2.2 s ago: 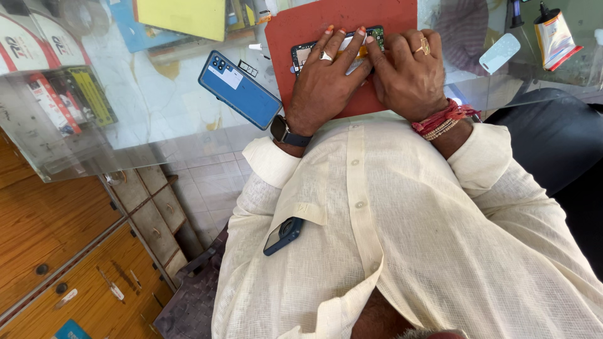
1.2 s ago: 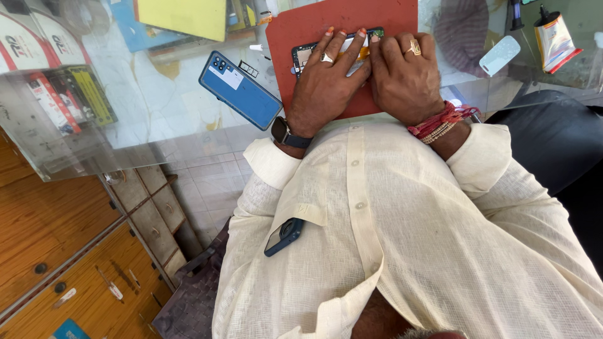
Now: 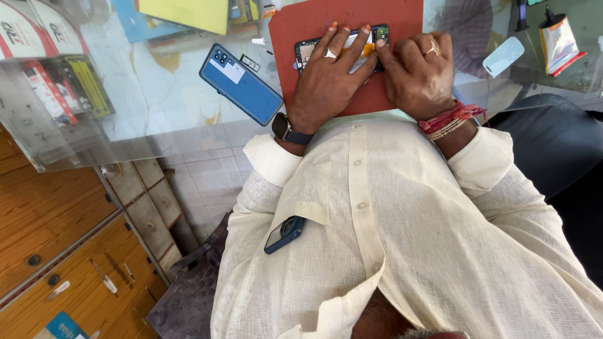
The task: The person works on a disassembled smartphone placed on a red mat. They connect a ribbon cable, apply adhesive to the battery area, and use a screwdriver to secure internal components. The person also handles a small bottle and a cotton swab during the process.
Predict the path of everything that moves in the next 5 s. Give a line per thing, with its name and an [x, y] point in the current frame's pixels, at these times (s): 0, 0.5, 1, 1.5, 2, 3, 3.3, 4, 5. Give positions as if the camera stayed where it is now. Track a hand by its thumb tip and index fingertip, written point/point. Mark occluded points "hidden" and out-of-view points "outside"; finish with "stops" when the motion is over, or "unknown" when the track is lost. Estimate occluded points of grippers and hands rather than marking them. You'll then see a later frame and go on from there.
left hand: [367, 75]/[372, 52] [367, 73]/[373, 54] [366, 71]/[373, 54] [366, 72]/[371, 56] [365, 71]/[371, 56] [363, 71]/[371, 55] [367, 79]/[366, 37] [374, 93]/[368, 80] [381, 90]/[382, 74]
right hand: [390, 65]/[381, 43] [388, 59]/[383, 38] [382, 60]/[378, 37] [385, 60]/[381, 35] [384, 61]/[381, 35] [393, 51]/[389, 40] [394, 55]/[385, 44] [401, 55]/[377, 48] [393, 52]/[377, 44]

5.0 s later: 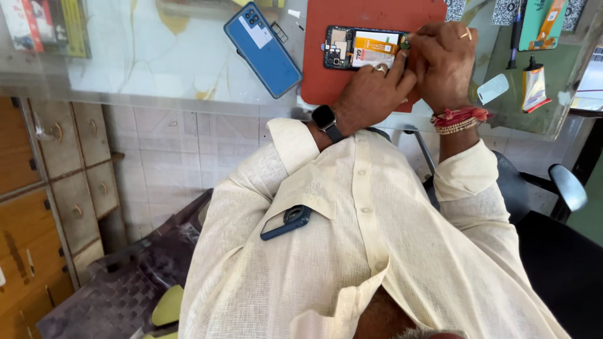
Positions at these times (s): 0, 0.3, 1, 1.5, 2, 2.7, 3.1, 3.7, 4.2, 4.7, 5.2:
glue tube with black nozzle: [534, 88] [534, 88] [534, 88] [534, 88] [534, 88] [534, 88] [534, 88] [532, 80] [476, 70] [480, 68] [485, 67]
small white cap: [294, 13] [294, 13] [294, 13] [294, 13] [294, 13] [294, 13] [294, 13] [294, 13] [294, 13] [294, 13] outside
left hand: [398, 89]/[402, 75] [406, 100]/[404, 78] [406, 87]/[403, 71] [405, 83]/[401, 69] [405, 82]/[402, 68] [408, 87]/[406, 64] [409, 86]/[409, 57] [403, 88]/[403, 57] [396, 81]/[397, 53] [398, 92]/[400, 59] [402, 91]/[396, 81]
right hand: [420, 55]/[412, 43] [401, 13]/[418, 17] [370, 17]/[381, 7] [373, 14]/[375, 10] [374, 16]/[378, 10] [408, 21]/[415, 14] [556, 59]/[561, 58] [523, 85]/[548, 65] [466, 76]/[493, 49] [429, 63]/[436, 44] outside

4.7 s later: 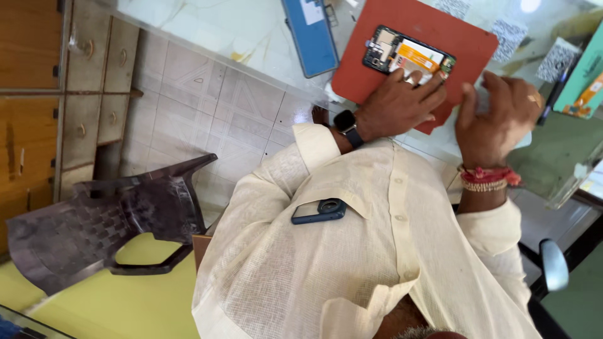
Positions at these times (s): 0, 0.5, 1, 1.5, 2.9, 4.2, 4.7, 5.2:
glue tube with black nozzle: [518, 116] [522, 115] [522, 115] [508, 106] [469, 126] [468, 127] [469, 127] [466, 119]
small white cap: [351, 3] [364, 1] [480, 33] [515, 110] [557, 118] [538, 115] stops
left hand: [432, 118]/[443, 86] [435, 118]/[432, 107] [446, 122]/[456, 97] [482, 139]/[483, 117] [485, 137]/[488, 120] [485, 142]/[496, 117] [486, 142]/[496, 118] [494, 137]/[496, 115]
right hand: [472, 98]/[483, 81] [368, 6]/outside [468, 42]/[482, 37] [508, 114]/[516, 108] [557, 120]/[553, 112] [538, 116]/[539, 110] [537, 115]/[540, 110] [530, 120]/[546, 110]

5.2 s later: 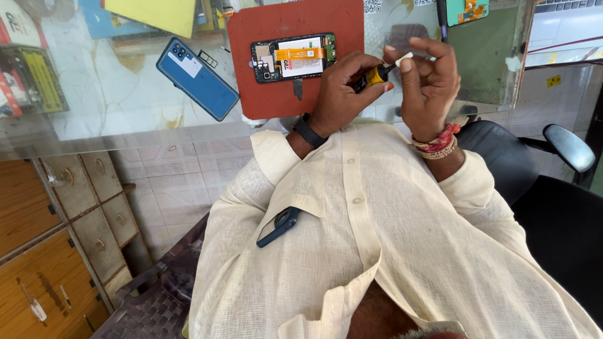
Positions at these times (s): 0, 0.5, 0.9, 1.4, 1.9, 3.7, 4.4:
glue tube with black nozzle: [369, 79] [370, 85] [392, 93] [378, 106] hidden hidden hidden
small white cap: [403, 59] [397, 75] [414, 87] [394, 92] hidden hidden hidden
blue phone back cover: [198, 79] [198, 79] [198, 79] [198, 79] [198, 79] [181, 77] [153, 87]
left hand: [390, 87]/[381, 67] [390, 95]/[381, 73] [404, 107]/[406, 80] [375, 115]/[386, 75] [255, 119]/[252, 116] [129, 45]/[128, 48] [302, 106]/[298, 104]
right hand: [406, 60]/[415, 44] [395, 71]/[408, 78] [414, 96]/[420, 93] [365, 115]/[386, 98] [379, 85]/[389, 80] [402, 125]/[407, 132] [395, 50]/[389, 44]

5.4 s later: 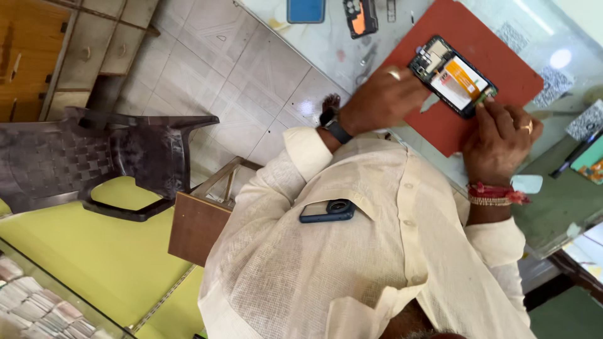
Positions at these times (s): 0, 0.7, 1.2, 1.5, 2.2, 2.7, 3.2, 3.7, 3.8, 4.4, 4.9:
narrow black speaker module: [370, 14] [370, 14] [378, 25] [420, 48] [484, 111] [511, 107] [497, 120] [492, 120] [496, 119] [494, 103] [490, 99]
left hand: [417, 101]/[420, 95] [376, 47]/outside [377, 45]/outside [400, 74]/[418, 27] [458, 121]/[505, 90] [461, 129]/[498, 95] [445, 133]/[446, 125] [454, 129]/[452, 120] [456, 131]/[453, 120] [456, 105]/[465, 100] [451, 102]/[468, 96]
right hand: [485, 126]/[479, 111] [495, 131]/[486, 117] [494, 133]/[487, 118] [497, 126]/[494, 112] [500, 110]/[499, 101] [508, 104]/[523, 89] [493, 119]/[492, 106] [493, 116]/[493, 112] [499, 114]/[499, 110] [505, 97]/[513, 92] [505, 90]/[504, 91]

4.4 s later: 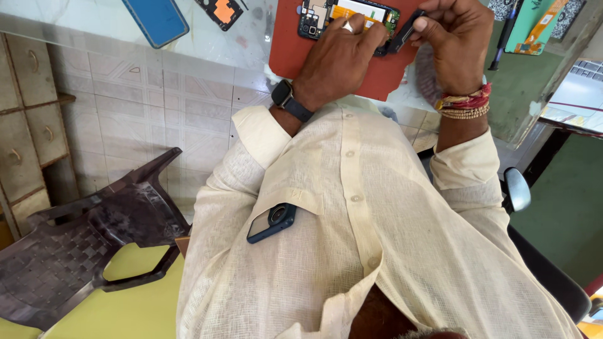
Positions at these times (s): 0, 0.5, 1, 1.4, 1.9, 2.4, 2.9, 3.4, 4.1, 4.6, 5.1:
narrow black speaker module: [405, 31] [400, 28] [392, 33] [394, 33] [392, 34] [390, 34] [390, 34] [388, 35] [388, 33] stops
left hand: [373, 46]/[379, 37] [366, 45]/[379, 32] [364, 58]/[365, 48] [362, 71]/[368, 58] [363, 83]/[368, 71] [366, 85]/[363, 74] [366, 82]/[365, 71] [365, 79]/[365, 73] [368, 77]/[371, 68] [368, 77]/[371, 65] [367, 75]/[376, 58]
right hand: [418, 15]/[424, 7] [416, 8]/[416, 9] [411, 10]/[409, 13] [407, 10]/[406, 12] [404, 15]/[401, 12] [404, 12]/[403, 16] [404, 13]/[402, 16] [401, 10]/[407, 10] [399, 9]/[403, 8] [402, 15]/[401, 4] [400, 10]/[403, 11]

